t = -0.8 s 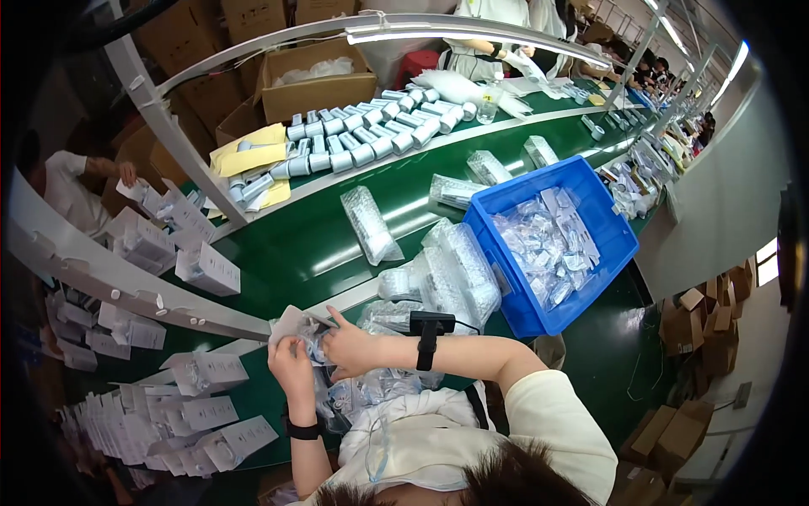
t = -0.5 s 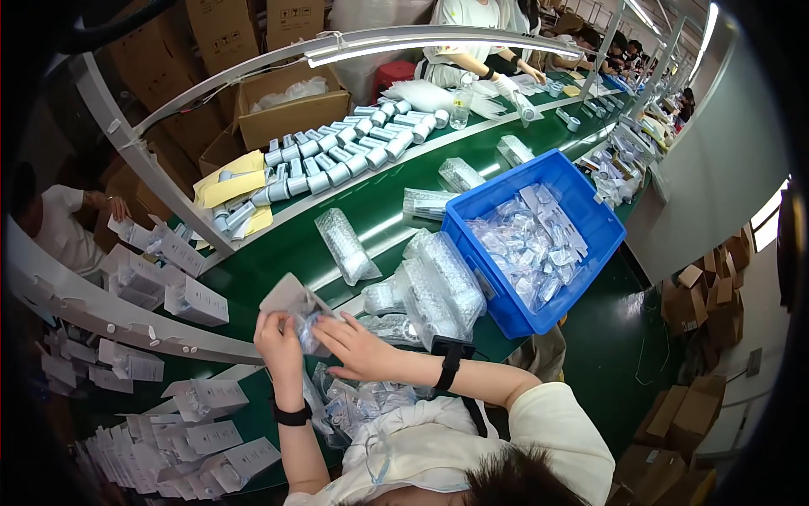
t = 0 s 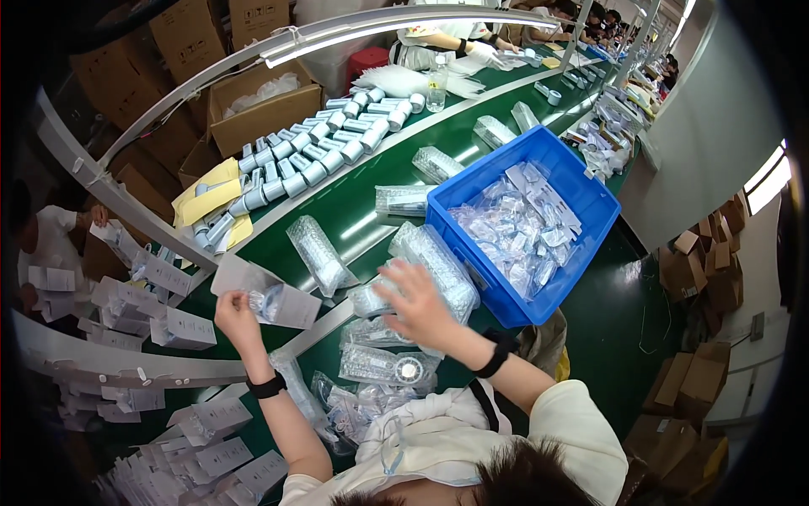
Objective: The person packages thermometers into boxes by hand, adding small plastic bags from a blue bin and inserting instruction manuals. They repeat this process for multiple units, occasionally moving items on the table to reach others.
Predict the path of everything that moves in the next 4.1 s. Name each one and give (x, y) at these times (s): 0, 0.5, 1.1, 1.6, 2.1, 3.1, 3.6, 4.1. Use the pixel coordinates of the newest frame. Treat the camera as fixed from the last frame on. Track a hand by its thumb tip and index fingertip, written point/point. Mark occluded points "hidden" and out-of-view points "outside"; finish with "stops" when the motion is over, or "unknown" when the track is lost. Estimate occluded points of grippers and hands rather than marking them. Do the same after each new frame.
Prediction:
open white product box: (265, 295) (234, 309) (203, 330) stops
blue plastic bin: (523, 225) (523, 220) (537, 209) stops
bubble-wrapped thermometer: (320, 256) (320, 256) (320, 256) (297, 255) (371, 248) (403, 256) stops
bubble-wrapped thermometer: (439, 166) (439, 166) (439, 166) (403, 192) (462, 253) hidden hidden hidden
bubble-wrapped thermometer: (404, 200) (404, 200) (404, 200) (404, 200) (404, 200) (362, 236) (365, 227) (365, 227)
left hand: (246, 298)/(244, 296) (239, 302)/(211, 294) (298, 287)/(270, 276) (315, 293)/(296, 276) (390, 277)/(377, 257) (383, 417)/(363, 405) (344, 461)/(328, 451) outside
right hand: (391, 316)/(383, 283) (512, 293)/(517, 267) (458, 237)/(457, 208) (418, 216)/(421, 194) (468, 261)/(466, 247) (388, 230)/(372, 205) (448, 342)/(453, 312) (441, 334)/(450, 317)

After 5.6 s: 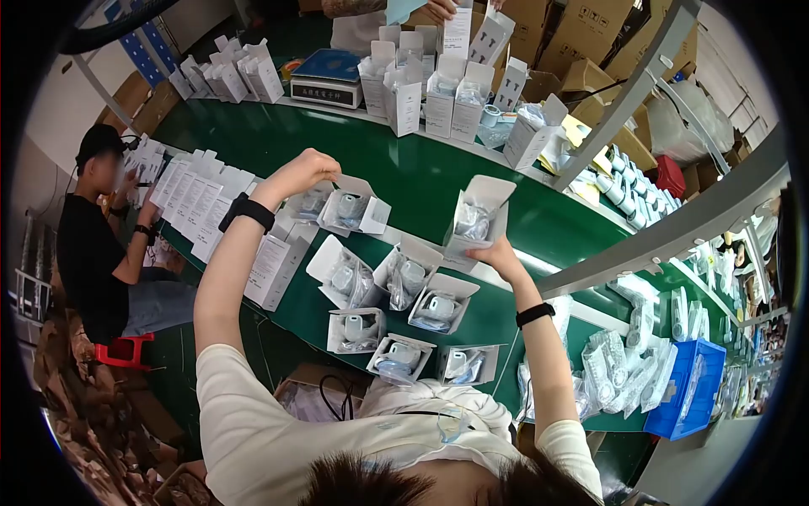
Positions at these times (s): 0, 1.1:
open white product box: (477, 223) (382, 217)
open white product box: (353, 209) (336, 208)
left hand: (335, 180)/(335, 175) (312, 321)/(301, 284)
right hand: (465, 256)/(482, 215) (500, 368)/(515, 310)

